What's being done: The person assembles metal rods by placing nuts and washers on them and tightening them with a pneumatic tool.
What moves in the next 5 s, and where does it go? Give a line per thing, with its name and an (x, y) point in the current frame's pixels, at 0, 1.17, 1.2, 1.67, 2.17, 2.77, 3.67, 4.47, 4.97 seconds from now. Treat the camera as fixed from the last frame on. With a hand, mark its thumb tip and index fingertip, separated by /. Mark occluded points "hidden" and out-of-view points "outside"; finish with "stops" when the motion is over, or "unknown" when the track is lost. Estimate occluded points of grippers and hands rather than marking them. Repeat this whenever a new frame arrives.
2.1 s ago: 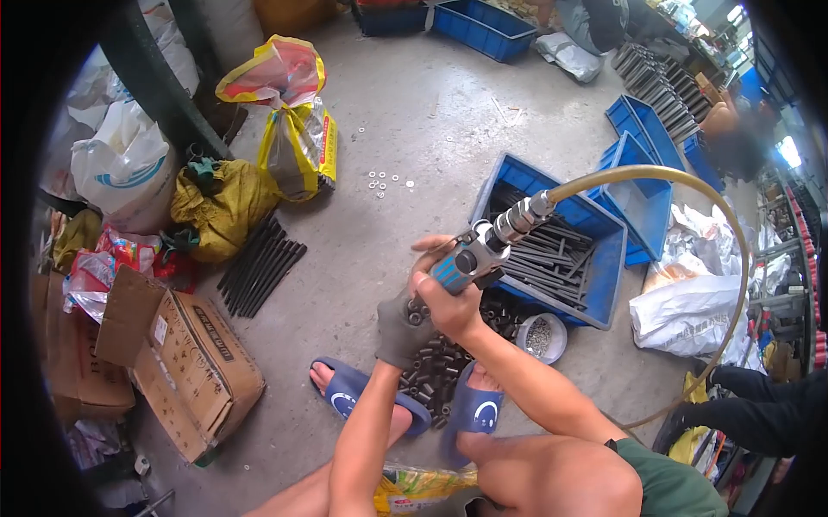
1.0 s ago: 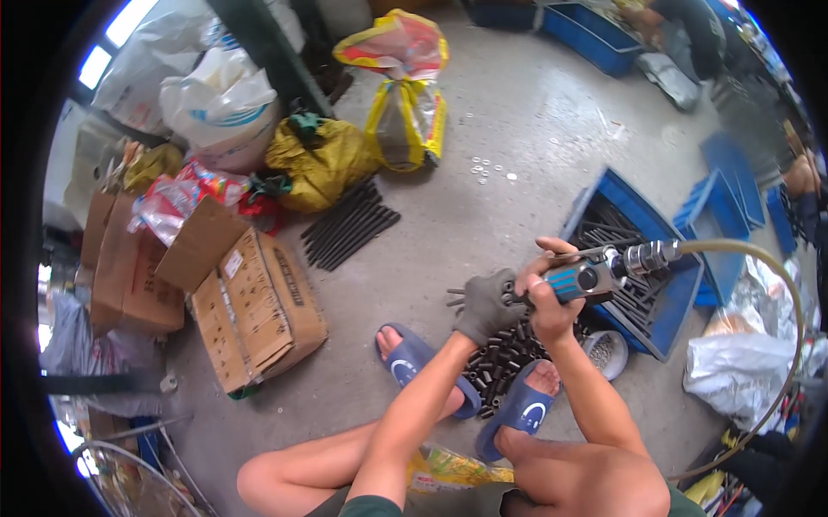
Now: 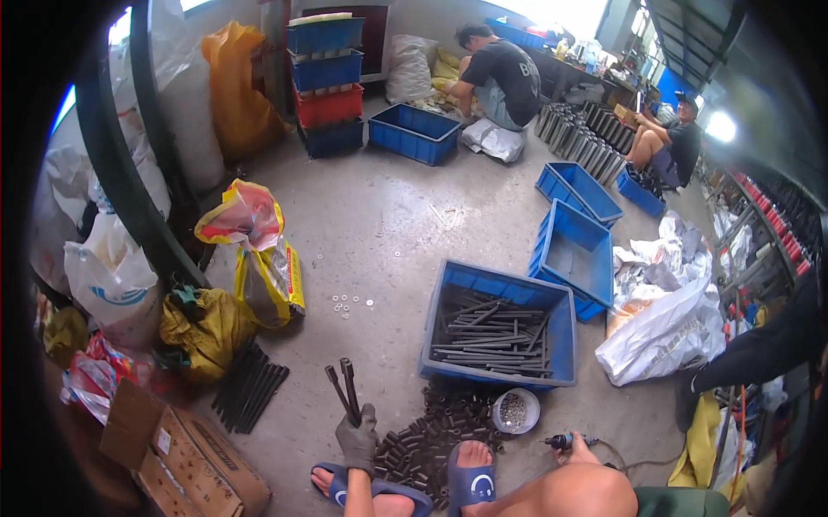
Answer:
bunch of black metal rods: (347, 393) (354, 473) (353, 471) (335, 440) (363, 463) (243, 382) hidden hidden hidden
left hand: (369, 405)/(369, 419) (368, 476)/(359, 485) (365, 476)/(356, 486) (346, 457)/(356, 465) (364, 459)/(375, 452) (247, 408)/(234, 392) (293, 418)/(274, 398) (352, 422)/(344, 406) (389, 420)/(387, 403)
right hand: (571, 431)/(561, 441) (367, 470)/(358, 462) (365, 469)/(358, 460) (364, 402)/(365, 396) (385, 478)/(377, 461) (426, 434)/(428, 433) (512, 387)/(515, 384) (470, 371)/(472, 351) (470, 352)/(479, 341)

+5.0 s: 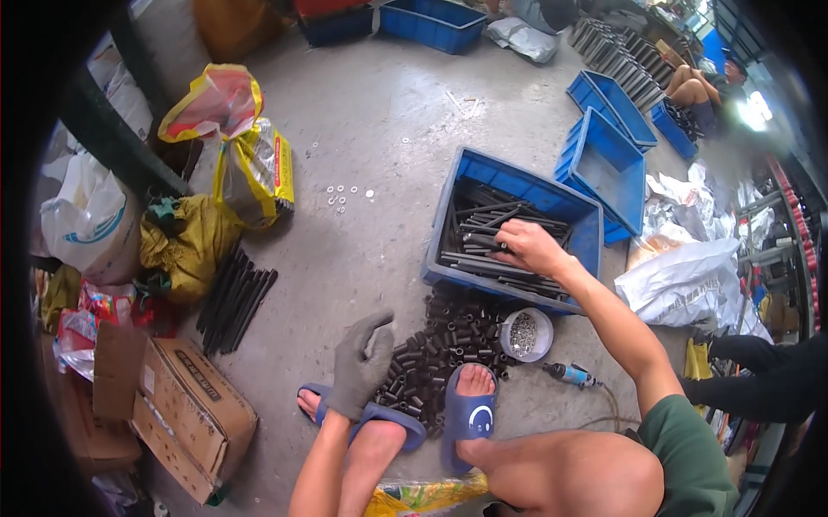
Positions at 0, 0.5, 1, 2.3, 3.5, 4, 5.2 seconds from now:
bunch of black metal rods: (485, 242) (322, 316) (326, 331) (339, 339) (331, 339) (332, 344) (335, 346)
handful of short black sleeves: hidden hidden hidden (392, 333) (387, 352) (386, 328) (332, 334)
left hand: (393, 334)/(392, 313) (360, 306)/(358, 296) (338, 323)/(335, 314) (346, 330)/(341, 319) (340, 329)/(337, 320) (343, 333)/(336, 319) (349, 338)/(342, 320)
right hand: (495, 258)/(506, 246) (418, 313)/(417, 284) (399, 357)/(392, 338) (399, 341)/(391, 325) (387, 367)/(394, 352) (379, 341)/(379, 323) (341, 342)/(334, 330)

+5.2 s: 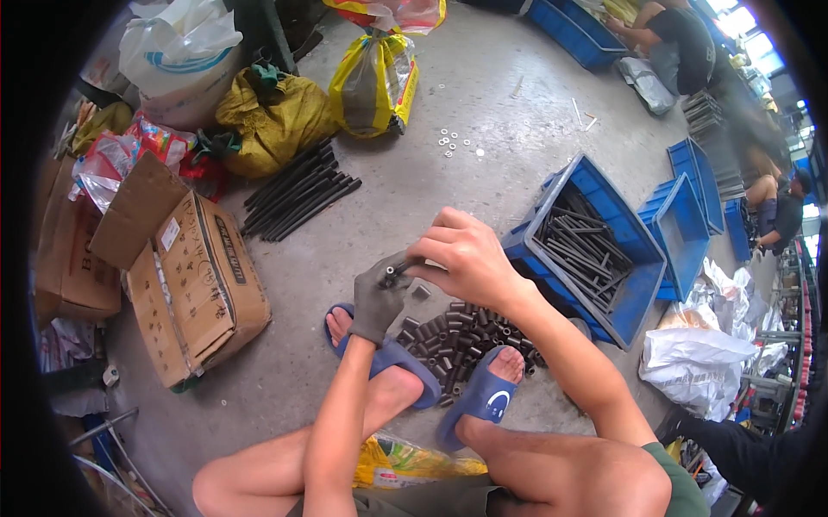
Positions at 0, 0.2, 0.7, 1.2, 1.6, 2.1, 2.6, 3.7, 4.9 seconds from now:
bunch of black metal rods: (389, 277) (384, 276) (371, 256) (419, 273) (407, 284) hidden hidden (382, 271) (453, 304)
handful of short black sleeves: (414, 261) (406, 266) (373, 243) (430, 262) hidden hidden hidden (383, 269) (455, 302)
short black sleeve: (420, 293) (420, 293) (417, 291) (465, 280) hidden hidden hidden hidden hidden
left hand: (407, 275)/(409, 255) (404, 274)/(405, 255) (390, 263)/(388, 246) (431, 268)/(432, 253) (420, 282)/(430, 260) (397, 280)/(389, 257) (367, 266)/(367, 244) (415, 260)/(403, 253) (478, 297)/(472, 292)
right hand: (418, 273)/(419, 257) (408, 276)/(408, 260) (419, 279)/(427, 269) (465, 287)/(463, 275) (430, 293)/(428, 274) (406, 279)/(406, 269) (390, 272)/(393, 268) (557, 320)/(557, 319) (579, 334)/(576, 335)

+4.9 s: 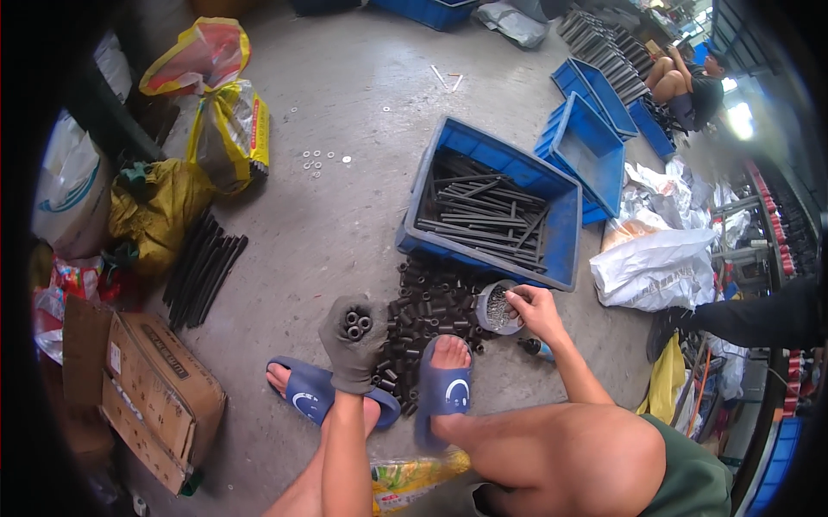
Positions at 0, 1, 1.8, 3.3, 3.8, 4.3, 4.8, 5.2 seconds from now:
blue and silver pneumatic tool: (540, 349) hidden hidden (542, 250) (436, 290) (417, 272) (419, 247) (425, 244)
bunch of black metal rods: (356, 324) (367, 318) (357, 318) (357, 321) (375, 304) (371, 292) (365, 289) (362, 290)
handful of short black sleeves: (357, 322) (367, 317) hidden (357, 320) (375, 304) (371, 292) (365, 289) (362, 290)
left hand: (377, 308)/(369, 306) (394, 309)/(377, 296) (387, 310)/(374, 297) (374, 301)/(362, 299) (397, 297)/(379, 297) (393, 280)/(374, 284) (389, 277)/(371, 286) (387, 272)/(369, 286)
right hand: (507, 295)/(506, 297) (365, 310)/(379, 310) (353, 340)/(358, 322) (512, 250)/(504, 203) (385, 293)/(382, 255) (374, 274)/(383, 244) (367, 261)/(368, 234) (369, 257)/(373, 227)

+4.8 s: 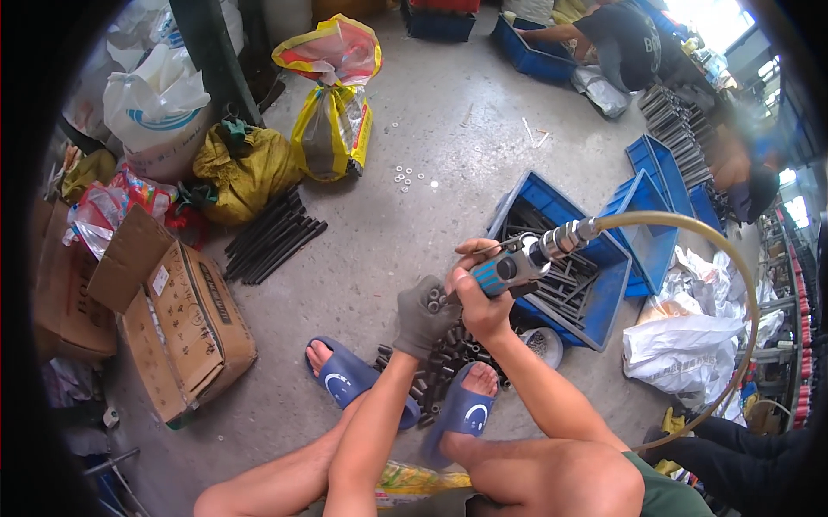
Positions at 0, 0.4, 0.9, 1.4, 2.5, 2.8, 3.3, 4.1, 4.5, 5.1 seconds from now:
blue and silver pneumatic tool: (510, 269) (514, 268) (510, 278) (499, 269) (511, 288) (516, 279) (590, 406) (554, 407) stops
bunch of black metal rods: (435, 300) (431, 300) (436, 308) (440, 300) (447, 297) (441, 300) (425, 329) (392, 320) (420, 311) (390, 288)
handful of short black sleeves: (435, 300) (431, 300) (436, 307) hidden hidden hidden (426, 328) (398, 318) hidden hidden
left hand: (458, 295)/(440, 299) (458, 291)/(438, 298) (465, 301)/(449, 296) (467, 291)/(461, 266) (471, 294)/(459, 286) (473, 289)/(465, 283) (455, 320)/(436, 318) (429, 311)/(418, 306) (390, 321)/(388, 277) (412, 311)/(408, 308)
right hand: (453, 273)/(460, 252) (457, 270)/(466, 247) (451, 279)/(461, 252) (447, 272)/(456, 249) (461, 286)/(473, 262) (458, 281)/(468, 255) (601, 392)/(585, 389) (493, 365)/(475, 378) (452, 280)/(436, 298) (401, 294)/(416, 278)

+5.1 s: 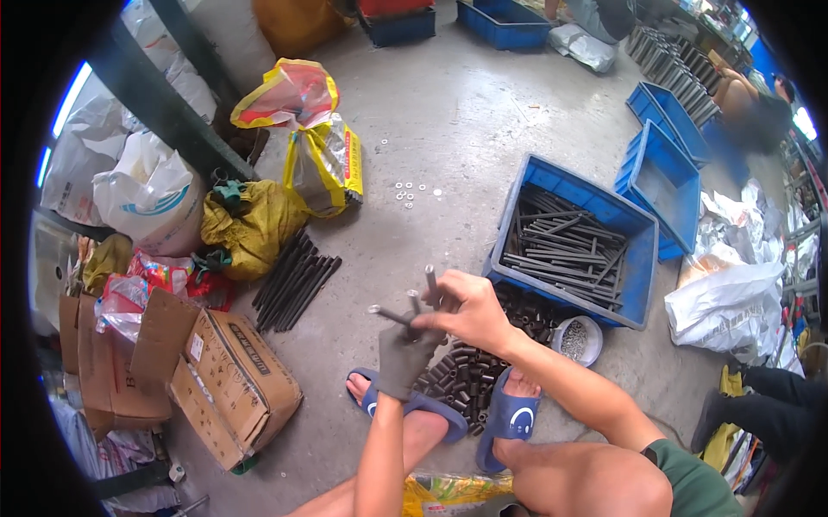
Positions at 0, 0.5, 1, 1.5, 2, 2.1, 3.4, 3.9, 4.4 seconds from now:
bunch of black metal rods: (413, 310) (366, 308) (412, 308) (415, 309) (425, 311) (434, 308) (327, 293) stops
left hand: (439, 329)/(435, 326) (385, 303)/(389, 295) (420, 300)/(413, 277) (409, 304)/(407, 285) (431, 319)/(426, 294) (441, 321)/(435, 295) (308, 304)/(323, 303) (327, 311)/(339, 306) (455, 307)/(440, 269)
right hand: (418, 319)/(430, 300) (447, 292)/(450, 289) (429, 311)/(420, 287) (424, 308)/(427, 295) (429, 314)/(429, 297) (427, 318)/(426, 298) (585, 258)/(586, 231) (540, 252)/(539, 236) (538, 246)/(543, 227)

